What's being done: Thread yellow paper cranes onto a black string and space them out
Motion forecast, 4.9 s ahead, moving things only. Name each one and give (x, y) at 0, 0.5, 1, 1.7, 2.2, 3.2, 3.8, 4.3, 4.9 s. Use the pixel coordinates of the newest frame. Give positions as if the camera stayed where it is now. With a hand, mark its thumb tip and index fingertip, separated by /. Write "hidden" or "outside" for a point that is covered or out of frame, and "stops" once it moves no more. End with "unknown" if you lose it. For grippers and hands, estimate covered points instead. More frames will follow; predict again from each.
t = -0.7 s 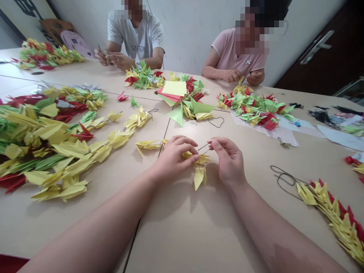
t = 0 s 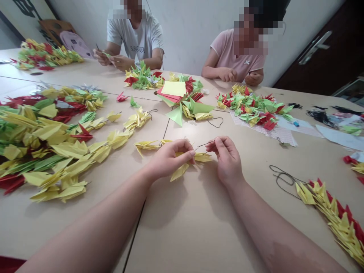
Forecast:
black string of yellow paper cranes: (191, 158) (185, 155) (190, 158) (184, 155) (182, 154) (183, 157) stops
yellow paper crane: (180, 171) (173, 136) (180, 146) (190, 127) (187, 131) (191, 138) (195, 142) (193, 144) (196, 147)
left hand: (196, 153)/(193, 157) (183, 143)/(193, 134) (197, 149)/(199, 150) (182, 136)/(184, 119) (183, 135)/(186, 127) (188, 140)/(194, 135) (189, 140)/(188, 138) (187, 137)/(186, 139) (191, 141)/(187, 146)
right hand: (217, 138)/(213, 144) (206, 142)/(204, 149) (210, 145)/(208, 139) (202, 148)/(198, 145) (199, 149)/(193, 147) (199, 151)/(192, 150) (198, 152)/(193, 151) (197, 152)/(192, 156) (191, 155)/(191, 145)

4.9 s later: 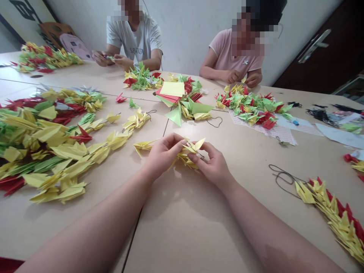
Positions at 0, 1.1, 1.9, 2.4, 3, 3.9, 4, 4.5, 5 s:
yellow paper crane: (195, 147) (193, 145) (194, 144) (194, 145) (185, 144) (191, 142) stops
left hand: (189, 141)/(186, 146) (184, 141)/(181, 147) (185, 140)/(182, 145) (185, 141)/(182, 148) (178, 137)/(176, 144) (183, 136)/(183, 146) (184, 137)/(183, 147) (184, 138)/(184, 149) (187, 142)/(181, 149)
right hand: (189, 155)/(190, 145) (190, 152)/(191, 145) (193, 151)/(192, 143) (194, 152)/(193, 144) (198, 150)/(197, 147) (199, 153)/(194, 155) (198, 154)/(193, 155) (197, 154)/(194, 157) (196, 155)/(196, 159)

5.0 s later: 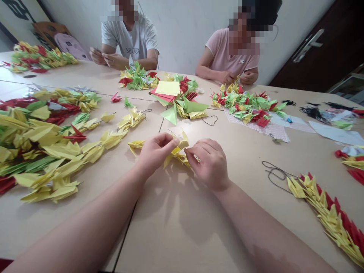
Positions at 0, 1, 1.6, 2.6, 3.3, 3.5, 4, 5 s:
left hand: (180, 140)/(174, 147) (179, 142)/(172, 152) (178, 140)/(172, 150) (181, 143)/(173, 154) (177, 138)/(174, 148) (178, 139)/(175, 149) (180, 141)/(176, 152) (181, 143)/(174, 154)
right hand: (188, 153)/(189, 156) (186, 155)/(184, 159) (187, 152)/(186, 154) (185, 157)/(190, 151) (190, 153)/(186, 152) (190, 152)/(187, 152) (188, 153)/(192, 149) (184, 157)/(186, 150)

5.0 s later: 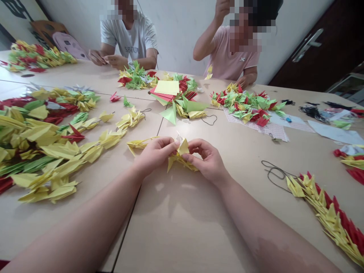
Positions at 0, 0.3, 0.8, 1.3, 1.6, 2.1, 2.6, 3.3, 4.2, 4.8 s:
black string of yellow paper cranes: (177, 159) (177, 158) (180, 160) (188, 162) (185, 160) (186, 161) (176, 155) (172, 156) (182, 163) (184, 164)
yellow paper crane: (183, 147) (183, 148) (185, 151) (193, 159) (193, 156) (193, 161) (169, 131) (175, 136) (190, 155) (192, 161)
left hand: (180, 143)/(173, 154) (180, 143)/(173, 154) (183, 145)/(174, 157) (190, 154)/(180, 163) (187, 152)/(178, 160) (189, 158)/(182, 165) (165, 132)/(165, 139) (170, 135)/(169, 144) (184, 150)/(181, 156) (188, 156)/(186, 158)
right hand: (183, 156)/(185, 150) (184, 156)/(187, 150) (196, 147)/(191, 149) (191, 143)/(187, 149) (201, 138)/(197, 148) (197, 138)/(194, 148) (220, 130)/(215, 139) (190, 142)/(186, 146) (199, 143)/(198, 140) (192, 144)/(189, 152)

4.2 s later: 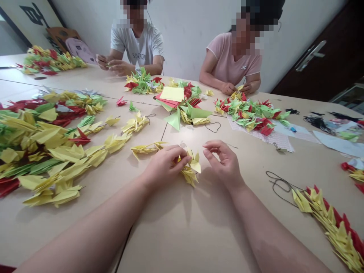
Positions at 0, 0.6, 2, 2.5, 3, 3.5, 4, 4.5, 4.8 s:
black string of yellow paper cranes: (187, 171) (189, 172) (177, 160) (177, 159) (178, 160) (179, 160) stops
yellow paper crane: (195, 163) (196, 170) (214, 156) (218, 159) (217, 159) (216, 158) (216, 159) (216, 158) (216, 156)
left hand: (189, 158)/(185, 163) (192, 164)/(190, 166) (170, 142)/(168, 136) (173, 143)/(172, 140) (175, 145)/(175, 145) (177, 148)/(177, 151) (183, 149)/(181, 146) (185, 154)/(184, 151) (182, 151)/(181, 150)
right hand: (204, 152)/(203, 148) (197, 152)/(193, 160) (220, 138)/(222, 141) (220, 138)/(223, 141) (219, 139)/(221, 142) (218, 139)/(221, 142) (219, 138)/(222, 140) (220, 138)/(222, 141) (222, 137)/(224, 140)

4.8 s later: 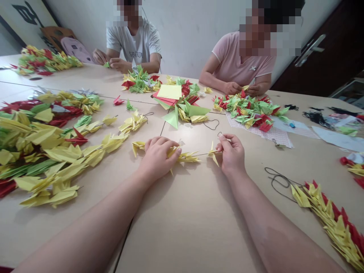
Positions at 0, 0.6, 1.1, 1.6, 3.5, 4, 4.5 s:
black string of yellow paper cranes: (179, 156) (178, 155) (179, 157) (180, 157) (171, 154) stops
left hand: (180, 149)/(179, 148) (183, 150)/(182, 145) (187, 159)/(186, 152) (187, 161)/(187, 154) unknown

